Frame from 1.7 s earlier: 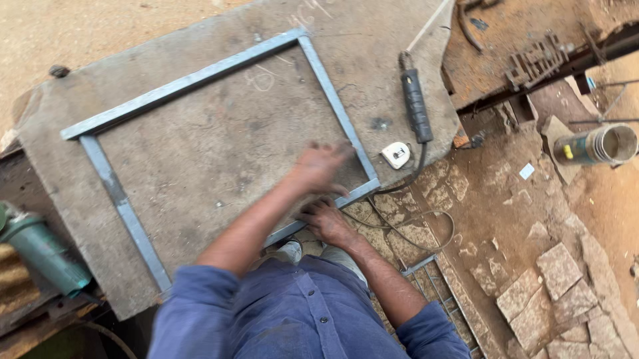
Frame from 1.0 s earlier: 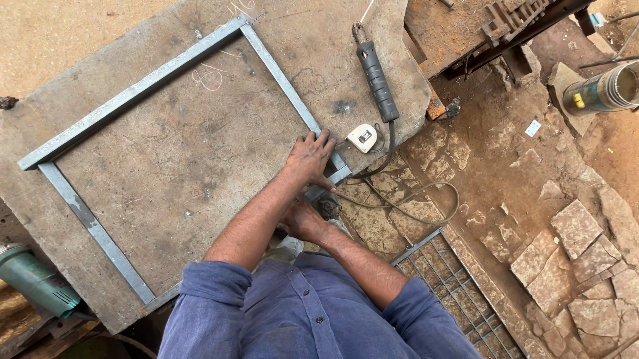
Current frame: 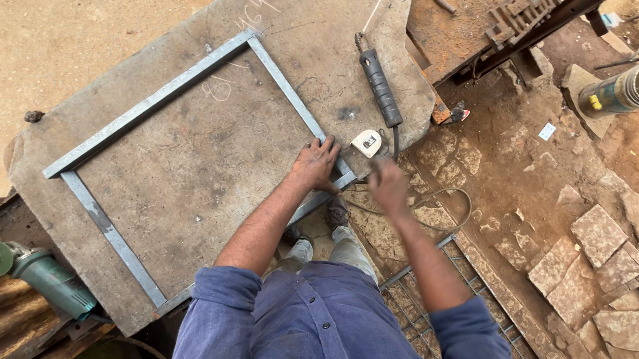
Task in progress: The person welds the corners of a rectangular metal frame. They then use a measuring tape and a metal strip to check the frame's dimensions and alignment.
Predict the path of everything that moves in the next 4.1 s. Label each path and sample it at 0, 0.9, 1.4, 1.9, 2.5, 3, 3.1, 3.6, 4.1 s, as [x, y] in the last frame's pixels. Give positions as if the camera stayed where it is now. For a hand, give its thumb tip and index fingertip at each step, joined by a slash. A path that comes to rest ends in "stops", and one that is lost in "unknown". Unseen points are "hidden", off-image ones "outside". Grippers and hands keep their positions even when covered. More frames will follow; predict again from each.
black welding electrode holder with rod: [379, 86] [405, 93] [464, 248] [406, 282] [408, 287] [404, 283] stops
left hand: [335, 200]/[335, 143] [330, 194]/[334, 140] [333, 194]/[331, 142] [344, 192]/[344, 137] [342, 193]/[341, 135] [343, 193]/[342, 135] [342, 192]/[343, 135] [346, 176]/[342, 139] [342, 191]/[347, 133]
right hand: [374, 171]/[369, 168] [385, 119]/[413, 102] [416, 255]/[459, 220] [381, 307]/[412, 246] [387, 314]/[416, 256] [385, 311]/[411, 255] [383, 311]/[410, 254] [387, 311]/[414, 251] [388, 311]/[414, 253]

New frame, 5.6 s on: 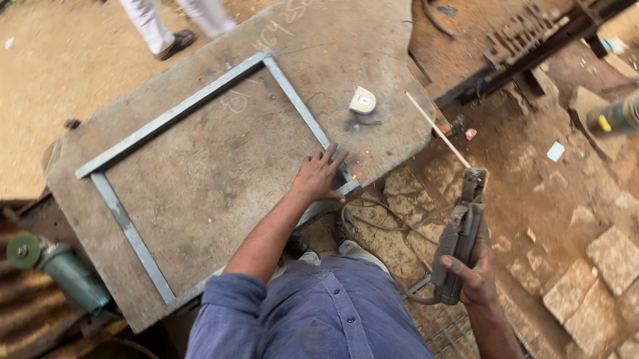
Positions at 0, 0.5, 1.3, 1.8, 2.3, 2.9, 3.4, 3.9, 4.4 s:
black welding electrode holder with rod: [460, 242] [382, 161] [113, 191] [135, 175] [119, 169] [173, 172] [170, 178] [165, 186] [157, 190]
short square steel tube with dark mark: [131, 235] [131, 235] [154, 245] [137, 237] [143, 244] [150, 236] stops
left hand: [340, 203]/[344, 150] [216, 271]/[188, 270] [165, 248]/[148, 250] [220, 261]/[193, 243] [175, 255]/[140, 258] [161, 244]/[141, 250] [157, 249]/[140, 246] stops
right hand: [443, 256]/[461, 212] [410, 174]/[367, 139] [107, 169]/[76, 173] [127, 154]/[109, 167] [109, 164]/[92, 149] [169, 184]/[153, 142] [167, 190]/[146, 149] [164, 197]/[139, 160] [157, 203]/[134, 167]

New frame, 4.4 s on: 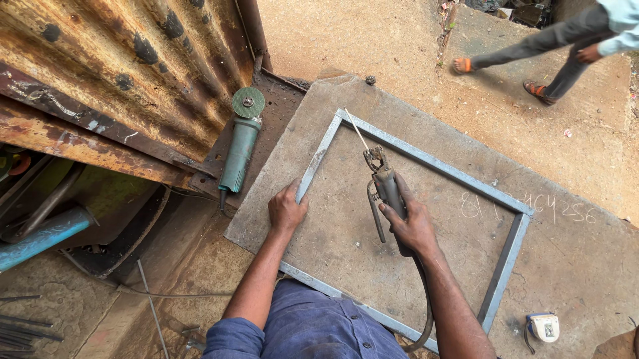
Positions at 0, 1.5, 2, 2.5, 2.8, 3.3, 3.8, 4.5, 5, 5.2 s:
black welding electrode holder with rod: [390, 202] [388, 205] [460, 261] [432, 312] [407, 311] [405, 315] [398, 315] [367, 313] [444, 334] [449, 337]
short square steel tube with dark mark: [305, 184] [306, 182] [304, 170] [302, 168] [303, 166] [304, 164] [304, 162] [305, 159] [289, 169] [231, 197]
left hand: [302, 196]/[296, 179] [305, 190]/[298, 174] [299, 186]/[292, 174] [295, 187]/[292, 177] [296, 185]/[293, 174] [299, 183]/[293, 172] [302, 182]/[294, 168] [306, 181]/[294, 168] [298, 187]/[286, 170] [247, 213]/[231, 199]
right hand: [380, 208]/[399, 173] [379, 211]/[396, 176] [461, 258]/[469, 225] [438, 324]/[436, 284] [411, 323]/[406, 281] [406, 326]/[402, 283] [399, 326]/[396, 283] [374, 331]/[362, 285] [442, 345]/[445, 303] [444, 353]/[452, 309]

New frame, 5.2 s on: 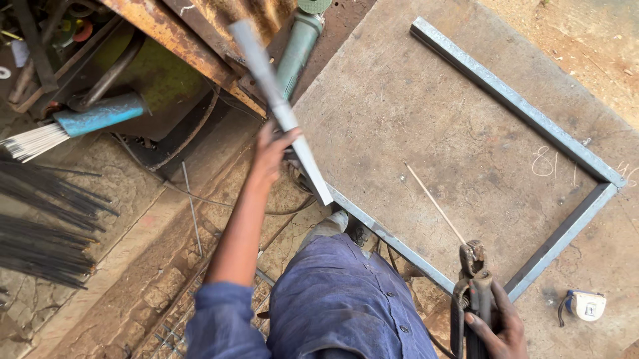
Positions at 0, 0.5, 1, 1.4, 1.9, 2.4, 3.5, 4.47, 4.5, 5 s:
black welding electrode holder with rod: [478, 304] [415, 285] [409, 285] [406, 280] [404, 280] [404, 277] [420, 274] stops
short square steel tube with dark mark: [284, 115] [244, 194] [247, 200] [248, 200] [246, 203] [234, 215] [255, 201] [231, 199] [229, 196] [230, 202]
left hand: [298, 134]/[284, 117] [255, 186]/[253, 186] [256, 190]/[252, 187] [256, 192]/[252, 189] [251, 195]/[250, 192] [235, 208]/[236, 204] [255, 192]/[257, 186] [241, 188]/[237, 186] [243, 185]/[237, 184] [238, 191]/[234, 189]
right hand: [468, 317]/[489, 279] [411, 306]/[423, 260] [405, 302]/[415, 258] [405, 298]/[414, 254] [401, 296]/[409, 251] [398, 292]/[409, 247] [413, 272]/[421, 236] [417, 281]/[431, 241] stops

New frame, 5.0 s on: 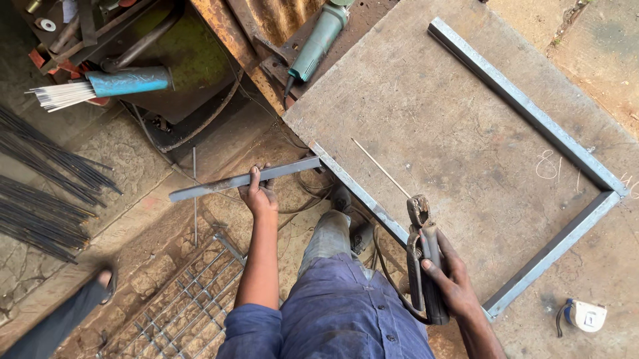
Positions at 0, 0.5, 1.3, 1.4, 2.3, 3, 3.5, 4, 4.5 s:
black welding electrode holder with rod: [427, 263] [429, 264] [437, 267] [438, 267] [440, 271] [426, 268] [390, 253] [397, 251] [394, 249]
short square steel tube with dark mark: [247, 179] [248, 136] [245, 115] [253, 123] [298, 92] [237, 156] [241, 160] [245, 163] [246, 165]
left hand: [256, 170]/[251, 169] [272, 125]/[261, 125] [273, 116]/[263, 110] [279, 121]/[269, 121] [324, 112]/[321, 108] [252, 143]/[243, 143] [249, 152]/[239, 152] stops
right hand: [424, 263]/[437, 233] [425, 263]/[439, 232] [436, 266]/[448, 236] [438, 267]/[450, 238] [438, 266]/[451, 237] [422, 267]/[443, 238] [384, 270]/[398, 226] [385, 258]/[403, 222] [383, 253]/[399, 219]

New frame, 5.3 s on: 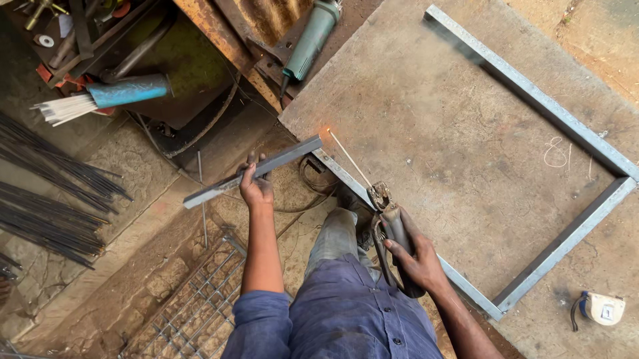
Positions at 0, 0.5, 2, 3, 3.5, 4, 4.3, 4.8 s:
black welding electrode holder with rod: [396, 239] [394, 239] [461, 271] [521, 160] [432, 112] [422, 113] stops
short square steel tube with dark mark: [254, 172] [259, 171] [379, 53] [365, 88] stops
left hand: [253, 166]/[245, 166] [254, 167]/[247, 166] [379, 67]/[375, 48] [369, 87]/[367, 74] stops
right hand: [387, 243]/[403, 209] [384, 246]/[398, 208] [466, 264]/[489, 250] [508, 155]/[569, 135] [416, 114]/[461, 79] [408, 118]/[445, 92] stops

